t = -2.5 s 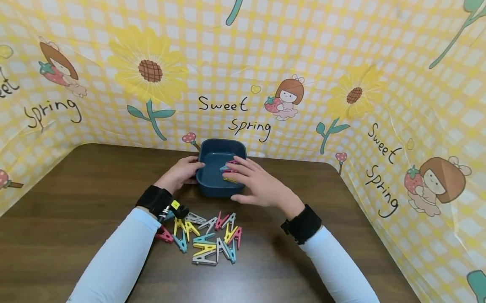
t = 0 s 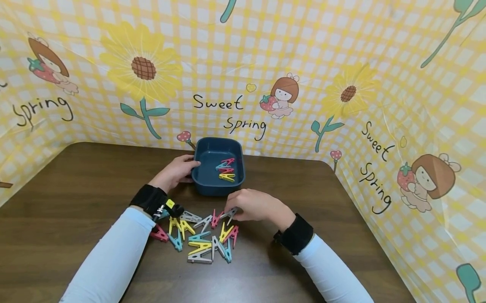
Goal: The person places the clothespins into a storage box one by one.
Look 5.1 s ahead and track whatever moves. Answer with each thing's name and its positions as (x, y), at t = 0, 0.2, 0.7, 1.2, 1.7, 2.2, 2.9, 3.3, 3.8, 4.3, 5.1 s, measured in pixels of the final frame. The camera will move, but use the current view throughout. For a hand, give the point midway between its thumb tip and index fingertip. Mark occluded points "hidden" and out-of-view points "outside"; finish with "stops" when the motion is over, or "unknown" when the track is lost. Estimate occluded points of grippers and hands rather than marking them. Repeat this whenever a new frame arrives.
gray clothespin: (229, 214) (229, 214) (226, 209) (226, 164) (221, 177) (224, 180) (228, 178) stops
right hand: (221, 218) (220, 218) (221, 210) (221, 167) (216, 175) (220, 175) (220, 166) (223, 158) (224, 167) (214, 186) (208, 216)

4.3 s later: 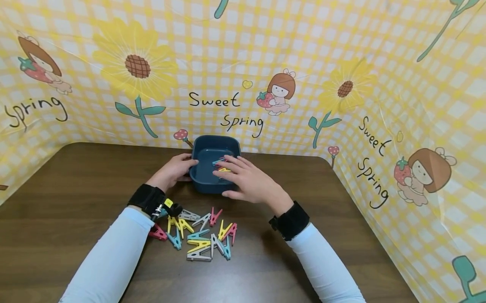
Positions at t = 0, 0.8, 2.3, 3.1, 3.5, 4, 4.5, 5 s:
red clothespin: (214, 217) (214, 217) (219, 215) (214, 202) (221, 158) (211, 168) (210, 173) (210, 173)
right hand: (212, 184) (206, 215) (214, 215) (210, 202) (216, 163) (206, 170) (205, 168) (202, 154)

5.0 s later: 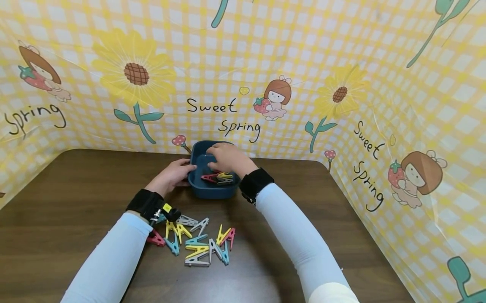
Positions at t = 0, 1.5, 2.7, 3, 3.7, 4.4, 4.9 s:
yellow clothespin: (222, 235) (222, 235) (220, 229) (218, 227) (219, 178) (220, 174) (210, 182)
right hand: (200, 159) (213, 222) (213, 225) (212, 223) (216, 176) (212, 170) (205, 177)

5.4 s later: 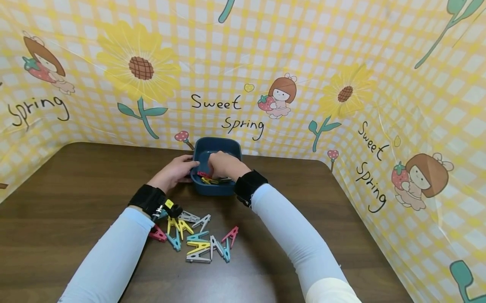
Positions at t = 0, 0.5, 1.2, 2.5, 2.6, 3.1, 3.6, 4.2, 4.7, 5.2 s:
red clothespin: (232, 234) (232, 234) (232, 234) (232, 235) (232, 235) (234, 233) (234, 230) (233, 224) (232, 202) (232, 154)
right hand: (204, 175) (209, 162) (220, 157) (220, 242) (220, 243) (221, 241) (222, 238) (220, 230) (220, 205) (222, 160)

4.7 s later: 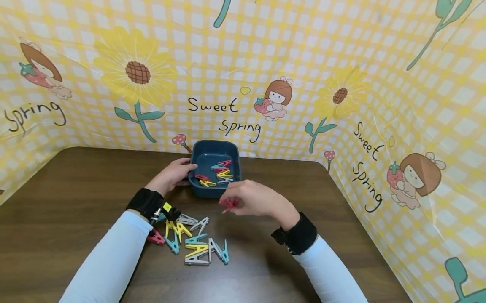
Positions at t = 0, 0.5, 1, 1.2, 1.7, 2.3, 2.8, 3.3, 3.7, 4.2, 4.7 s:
red clothespin: (229, 204) (230, 156) (215, 170) (210, 172) stops
light blue clothespin: (224, 253) (224, 253) (224, 253) (224, 253) (224, 253) (224, 253) (224, 253) (224, 253) (224, 253) (224, 251) (227, 237)
right hand: (218, 207) (220, 163) (209, 170) (207, 172) (203, 167) (205, 155) (220, 164) (216, 202) (217, 242) (221, 246) (224, 236)

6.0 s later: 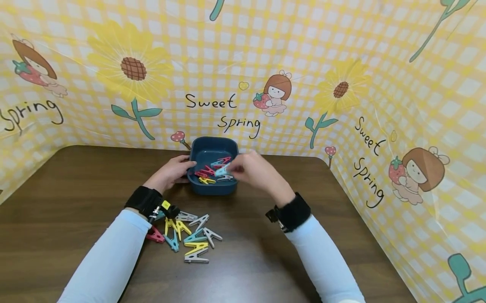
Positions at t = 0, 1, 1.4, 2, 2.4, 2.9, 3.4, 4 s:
light blue clothespin: (222, 171) (208, 164) stops
right hand: (221, 174) (203, 161) (206, 158) (208, 143) (209, 153) (202, 188) (204, 220) (210, 227)

